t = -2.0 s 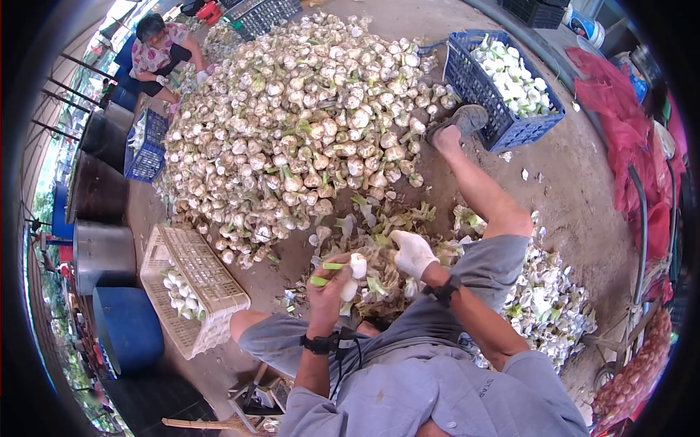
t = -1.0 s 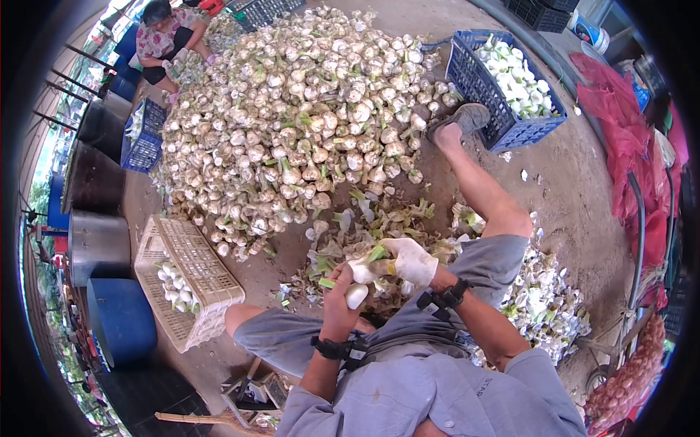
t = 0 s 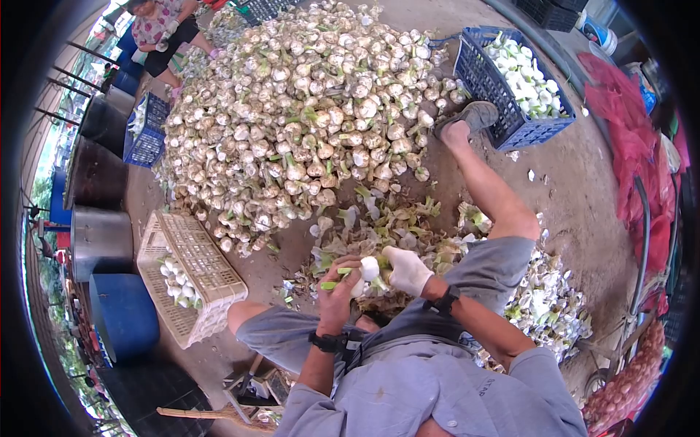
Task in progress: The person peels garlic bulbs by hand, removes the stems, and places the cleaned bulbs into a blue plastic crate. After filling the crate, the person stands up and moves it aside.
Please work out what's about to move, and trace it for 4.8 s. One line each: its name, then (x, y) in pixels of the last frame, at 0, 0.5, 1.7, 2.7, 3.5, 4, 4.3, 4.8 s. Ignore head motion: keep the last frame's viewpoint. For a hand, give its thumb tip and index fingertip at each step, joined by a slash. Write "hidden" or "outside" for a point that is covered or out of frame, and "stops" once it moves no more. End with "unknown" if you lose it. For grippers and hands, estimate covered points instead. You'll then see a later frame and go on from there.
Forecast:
white garlic bulb with green stem: (357, 287) (342, 292) (496, 100) hidden hidden hidden hidden hidden
garlic bulb with green stem: (370, 268) (356, 267) (511, 105) hidden hidden hidden hidden hidden
garlic bulb with green stem: hidden hidden hidden (361, 244) (367, 271) (362, 269) (364, 264) (354, 261)
left hand: (355, 272)/(358, 265) (345, 272)/(344, 260) (338, 232)/(329, 217) (370, 258)/(356, 227) (354, 269)/(367, 261) (359, 269)/(357, 261) (350, 264)/(356, 253) (343, 258)/(347, 247)
right hand: (387, 268)/(387, 260) (370, 268)/(363, 259) (529, 109)/(507, 103) (375, 231)/(373, 234) (379, 265)/(381, 260) (377, 267)/(382, 258) (385, 258)/(382, 251) (381, 268)/(383, 255)

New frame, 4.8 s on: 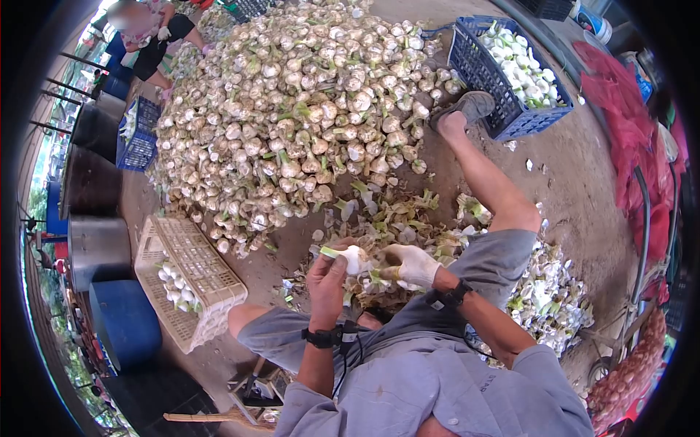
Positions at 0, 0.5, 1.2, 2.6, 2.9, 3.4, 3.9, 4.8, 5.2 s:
garlic bulb with green stem: (353, 260) (354, 267) (343, 279) hidden (338, 244) (358, 292) (363, 297) (359, 297) (349, 291)
garlic bulb with green stem: hidden hidden hidden (313, 187) (339, 210) (356, 255) (364, 261) stops
left hand: (342, 257)/(346, 246) (337, 264)/(345, 252) (313, 257)/(342, 264) (308, 193)/(307, 176) (336, 217)/(329, 200) (361, 269)/(342, 245) (361, 271)/(355, 257) (368, 275)/(365, 264) (352, 266)/(353, 255)
right hand: (381, 265)/(383, 252) (388, 260)/(391, 254) (370, 276)/(366, 257) (374, 246)/(376, 249) (365, 202)/(358, 208) (372, 240)/(369, 241) (374, 245)/(374, 247) (383, 269)/(385, 257) (387, 255)/(390, 245)

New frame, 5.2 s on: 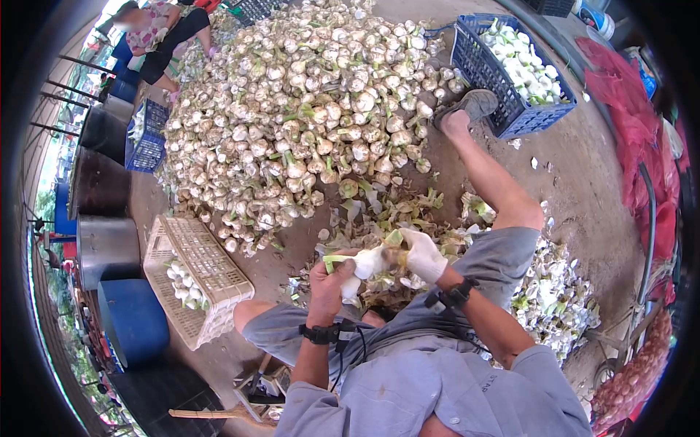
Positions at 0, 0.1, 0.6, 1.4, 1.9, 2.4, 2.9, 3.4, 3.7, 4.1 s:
garlic bulb with green stem: (350, 287) (351, 285) hidden hidden hidden hidden (381, 246) (495, 98) hidden hidden
garlic bulb with green stem: (367, 262) (364, 260) (380, 257) (377, 249) (373, 225) (381, 230) (385, 221) (508, 91) hidden hidden
left hand: (353, 263)/(355, 252) (353, 262)/(354, 250) (372, 267)/(373, 254) (369, 260)/(373, 249) (369, 240)/(370, 227) (373, 241)/(377, 227) (379, 227)/(377, 216) (387, 183)/(375, 170) (392, 181)/(373, 172) (394, 216)/(378, 201)
right hand: (389, 253)/(392, 242) (397, 251)/(403, 240) (394, 265)/(392, 261) (395, 248)/(398, 246) (388, 239)/(390, 233) (396, 224)/(399, 223) (403, 219)/(385, 219) (520, 92)/(503, 90) (485, 120)/(473, 123) (412, 195)/(406, 201)

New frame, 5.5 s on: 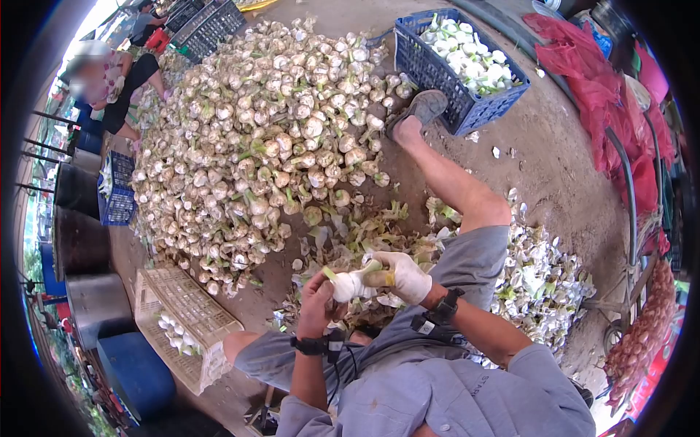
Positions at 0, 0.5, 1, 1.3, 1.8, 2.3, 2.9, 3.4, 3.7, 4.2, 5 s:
garlic bulb with green stem: (345, 286) (340, 275) (351, 274) (317, 255) (328, 195) hidden hidden (341, 305) (345, 304) (336, 296) (349, 273)
garlic bulb with green stem: hidden hidden hidden hidden hidden (350, 185) (351, 263) (344, 279) (347, 275) (348, 273) (357, 248)
left hand: (333, 280)/(338, 270) (329, 271)/(331, 263) (343, 272)/(341, 267) (297, 256)/(310, 248) (325, 178)/(323, 179) (356, 191)/(343, 179) (365, 277)/(344, 250) (333, 281)/(348, 275) (343, 279)/(344, 272) (339, 275)/(338, 264) (350, 260)/(345, 244)
right hand: (365, 278)/(362, 271) (375, 272)/(381, 263) (366, 271)/(369, 267) (366, 283)/(368, 278) (358, 247)/(364, 242) (380, 208)/(386, 205) (361, 248)/(358, 249) (360, 274)/(365, 262) (360, 279)/(361, 267) (362, 268)/(367, 262) (366, 247)/(355, 246)

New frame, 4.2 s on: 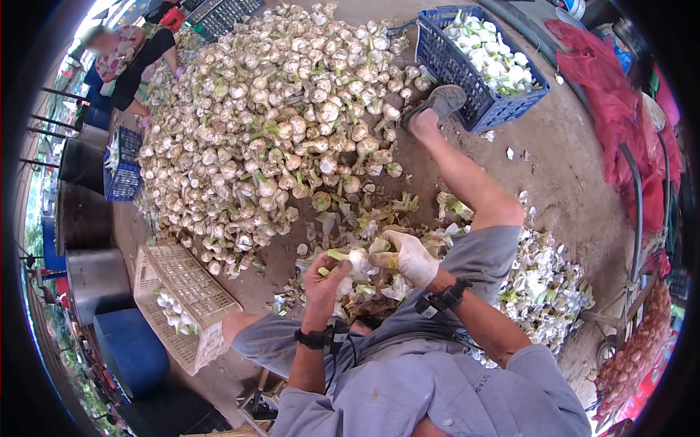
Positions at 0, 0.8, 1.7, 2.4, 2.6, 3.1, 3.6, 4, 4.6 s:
garlic bulb with green stem: (343, 285) (358, 262) hidden hidden hidden hidden hidden hidden hidden
garlic bulb with green stem: (357, 262) (368, 237) hidden hidden hidden hidden hidden hidden hidden
garlic bulb with green stem: hidden hidden (372, 173) (361, 260) (352, 262) (358, 259) (358, 265) (351, 261) (343, 260)
left hand: (347, 263)/(347, 252) (360, 249)/(356, 233) (371, 174)/(372, 170) (357, 266)/(358, 249) (333, 260)/(357, 257) (364, 274)/(346, 250) (346, 266)/(358, 261) (347, 263)/(352, 259) (328, 252)/(333, 247)
right hand: (372, 258)/(377, 252) (378, 237)/(365, 235) (411, 154)/(408, 152) (371, 251)/(370, 240) (371, 254)/(372, 239) (369, 250)/(368, 248) (373, 263)/(371, 257) (377, 255)/(373, 250) (369, 266)/(376, 252)

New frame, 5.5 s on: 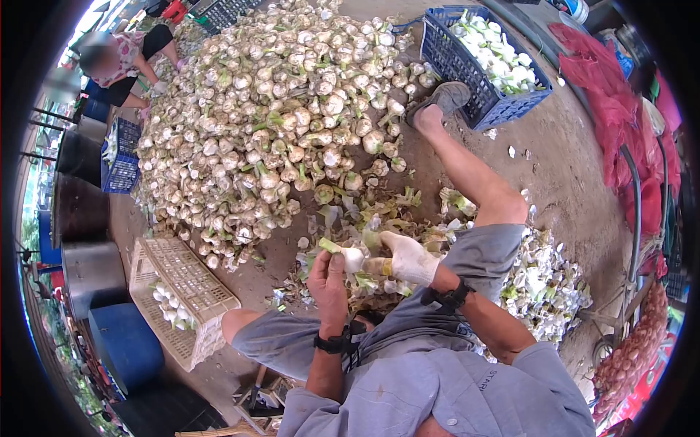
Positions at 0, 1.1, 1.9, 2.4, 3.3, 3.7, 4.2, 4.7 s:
garlic bulb with green stem: (351, 259) (333, 209) (337, 219) hidden hidden (336, 278) (319, 276) hidden
garlic bulb with green stem: (398, 164) (398, 164) (395, 160) (348, 218) (359, 259) (348, 256) (326, 250) (393, 227)
left hand: (336, 255)/(340, 250) (317, 201)/(330, 199) (334, 205)/(335, 202) (354, 227)/(338, 206) (351, 265)/(346, 250) (340, 260)/(338, 248) (318, 261)/(317, 248) (391, 223)/(383, 202)
right hand: (366, 258)/(376, 249) (358, 217)/(364, 215) (385, 156)/(392, 157) (356, 200)/(360, 207) (372, 255)/(375, 242) (364, 243)/(373, 229) (393, 295)/(388, 285) (400, 213)/(389, 213)

